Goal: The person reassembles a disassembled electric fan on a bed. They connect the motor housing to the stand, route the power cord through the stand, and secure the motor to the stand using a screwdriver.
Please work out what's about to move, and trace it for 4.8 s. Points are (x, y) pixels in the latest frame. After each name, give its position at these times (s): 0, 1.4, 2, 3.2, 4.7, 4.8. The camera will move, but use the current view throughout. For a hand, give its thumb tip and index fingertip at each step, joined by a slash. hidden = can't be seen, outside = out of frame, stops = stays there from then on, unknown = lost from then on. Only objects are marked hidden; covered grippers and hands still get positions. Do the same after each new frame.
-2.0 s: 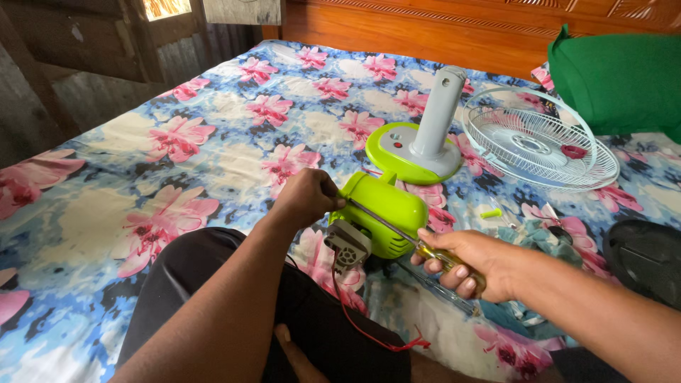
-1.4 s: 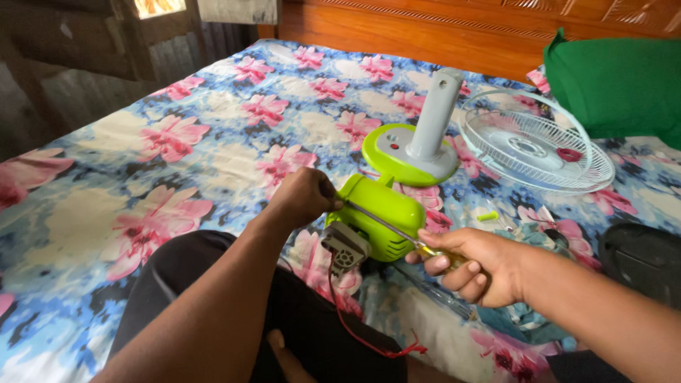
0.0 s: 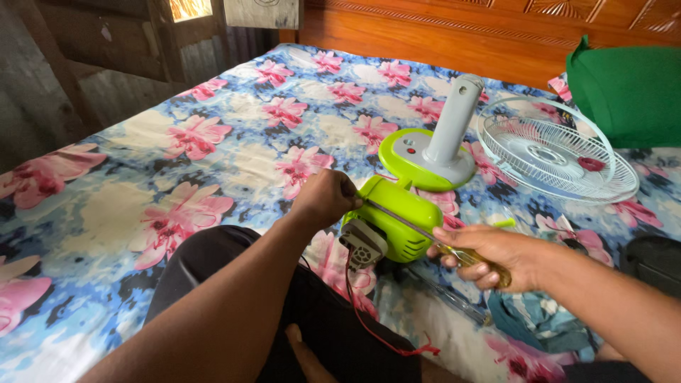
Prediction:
lime green fan motor housing: (396, 220) (390, 195) (430, 166) (388, 246) (387, 250) (386, 252)
yellow-handled screwdriver: (441, 245) (492, 267) (515, 300) (515, 300) (508, 243) (507, 244)
left hand: (359, 206)/(351, 198) (347, 185)/(344, 197) (371, 161)/(385, 158) (384, 207)/(358, 220) (384, 201)/(373, 194) (381, 201)/(373, 194)
right hand: (440, 232)/(440, 256) (468, 233)/(469, 235) (511, 162)/(421, 212) (410, 297)/(407, 218) (481, 261)/(479, 254) (481, 263)/(483, 258)

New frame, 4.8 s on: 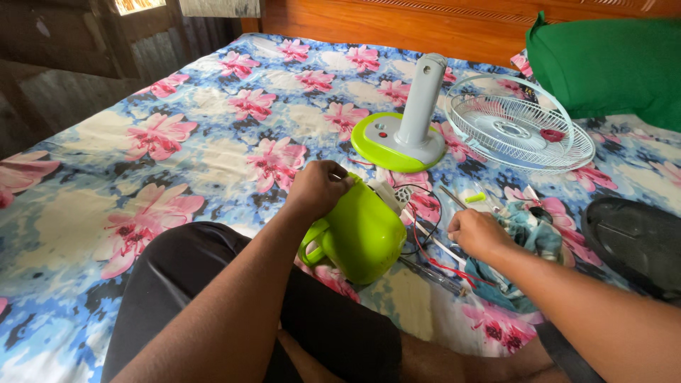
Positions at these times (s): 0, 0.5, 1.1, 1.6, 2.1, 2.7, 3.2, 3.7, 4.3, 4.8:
yellow-handled screwdriver: (475, 215) (482, 223) (494, 221) stops
right hand: (452, 236)/(454, 231) (480, 220)/(487, 216) (502, 235)/(504, 231) (490, 221)/(487, 220) (501, 226)/(498, 229) (489, 211)/(487, 212) (477, 205)/(475, 204) (473, 206)/(472, 205) (476, 206)/(479, 201) (462, 205)/(461, 200)

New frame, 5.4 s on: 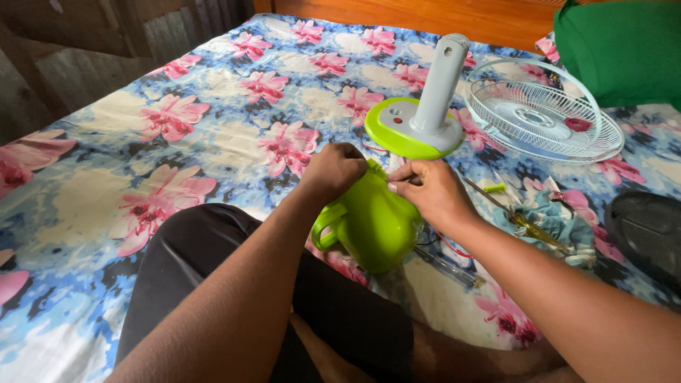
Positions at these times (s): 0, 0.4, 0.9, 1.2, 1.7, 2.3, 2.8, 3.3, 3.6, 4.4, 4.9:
left hand: (361, 165)/(360, 162) (363, 165)/(360, 162) (360, 167)/(360, 162) (377, 170)/(357, 164) (369, 175)/(354, 168) (366, 180)/(359, 170) (365, 174)/(354, 165) (365, 177)/(355, 168) (363, 176)/(354, 167) (362, 175)/(356, 165) (371, 179)/(378, 174)
right hand: (392, 187)/(393, 182) (390, 186)/(391, 181) (392, 184)/(393, 184) (449, 178)/(451, 179) (392, 163)/(388, 157) (393, 155)/(395, 156) (382, 184)/(390, 183) (379, 175)/(385, 175) (378, 171)/(384, 172) (379, 178)/(380, 175) (386, 178)/(387, 180)

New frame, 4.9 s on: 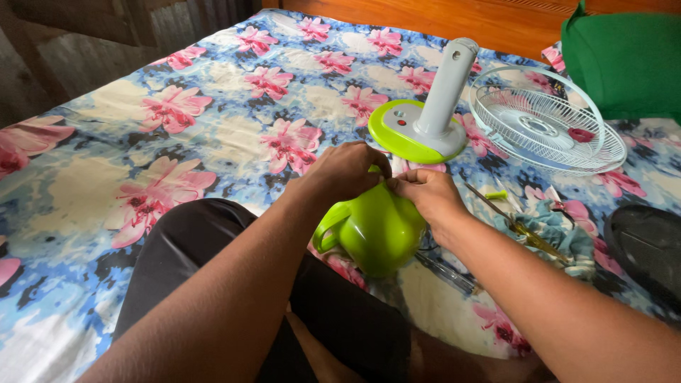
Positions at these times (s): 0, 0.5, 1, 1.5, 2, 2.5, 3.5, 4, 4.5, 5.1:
yellow-handled screwdriver: (513, 223) (512, 223) (508, 223) (516, 218) (458, 235) (451, 252) (454, 228) (459, 231) (462, 229) (455, 240)
left hand: (377, 182)/(384, 177) (380, 178)/(385, 175) (380, 180)/(383, 173) (380, 181)/(384, 174) (377, 180)/(381, 176) (378, 180)/(381, 175) (370, 177)/(374, 173) (367, 175)/(368, 161) (368, 177)/(383, 176) (372, 177)/(383, 177)
right hand: (392, 182)/(392, 184) (508, 234)/(511, 226) (511, 236)/(519, 231) (509, 218)/(520, 227) (456, 241)/(460, 240) (441, 260)/(450, 257) (469, 220)/(463, 237) (455, 240)/(460, 247) (461, 240)/(462, 247) (458, 230)/(453, 248)

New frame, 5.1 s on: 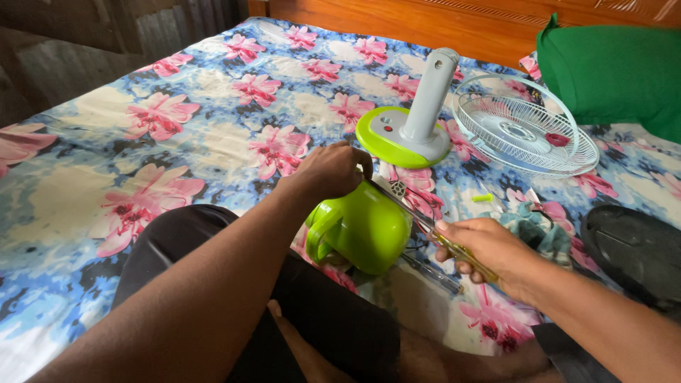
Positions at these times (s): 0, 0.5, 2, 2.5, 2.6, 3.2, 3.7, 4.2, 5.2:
yellow-handled screwdriver: (436, 235) (440, 227) (430, 227) (432, 226) (429, 225) (434, 222) (433, 224) (423, 232) (427, 235)
left hand: (357, 177)/(367, 177) (353, 177)/(365, 177) (348, 172)/(358, 156) (374, 198)/(371, 179) (378, 200)/(373, 184) (372, 190)/(368, 178) (368, 191)/(357, 164) (363, 186)/(353, 179) (349, 178)/(351, 170)
right hand: (440, 227)/(436, 245) (439, 229)/(445, 235) (433, 251)/(435, 230) (454, 205)/(445, 233) (461, 205)/(456, 227) (464, 234)/(467, 248) (441, 243)/(439, 236) (441, 229)/(420, 247) (433, 227)/(432, 242)

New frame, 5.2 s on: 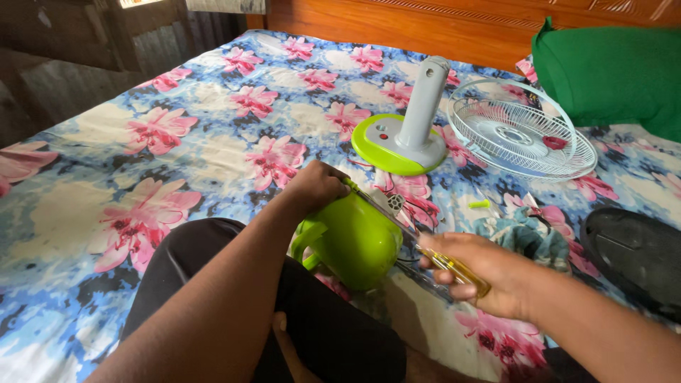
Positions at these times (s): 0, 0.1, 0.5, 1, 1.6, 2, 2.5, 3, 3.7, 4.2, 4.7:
yellow-handled screwdriver: (424, 247) (425, 244) (418, 245) (424, 232) (424, 243) (410, 242) (425, 237) (419, 242) (420, 235) (423, 239) (413, 245)
right hand: (429, 239)/(430, 253) (425, 252)/(435, 251) (427, 235)/(423, 261) (427, 252)/(432, 238) (427, 259)/(432, 245) (420, 245)/(413, 256) (432, 238)/(427, 250) (421, 252)/(428, 247) (429, 254)/(440, 245) (436, 231)/(432, 254) (416, 262)/(424, 251)

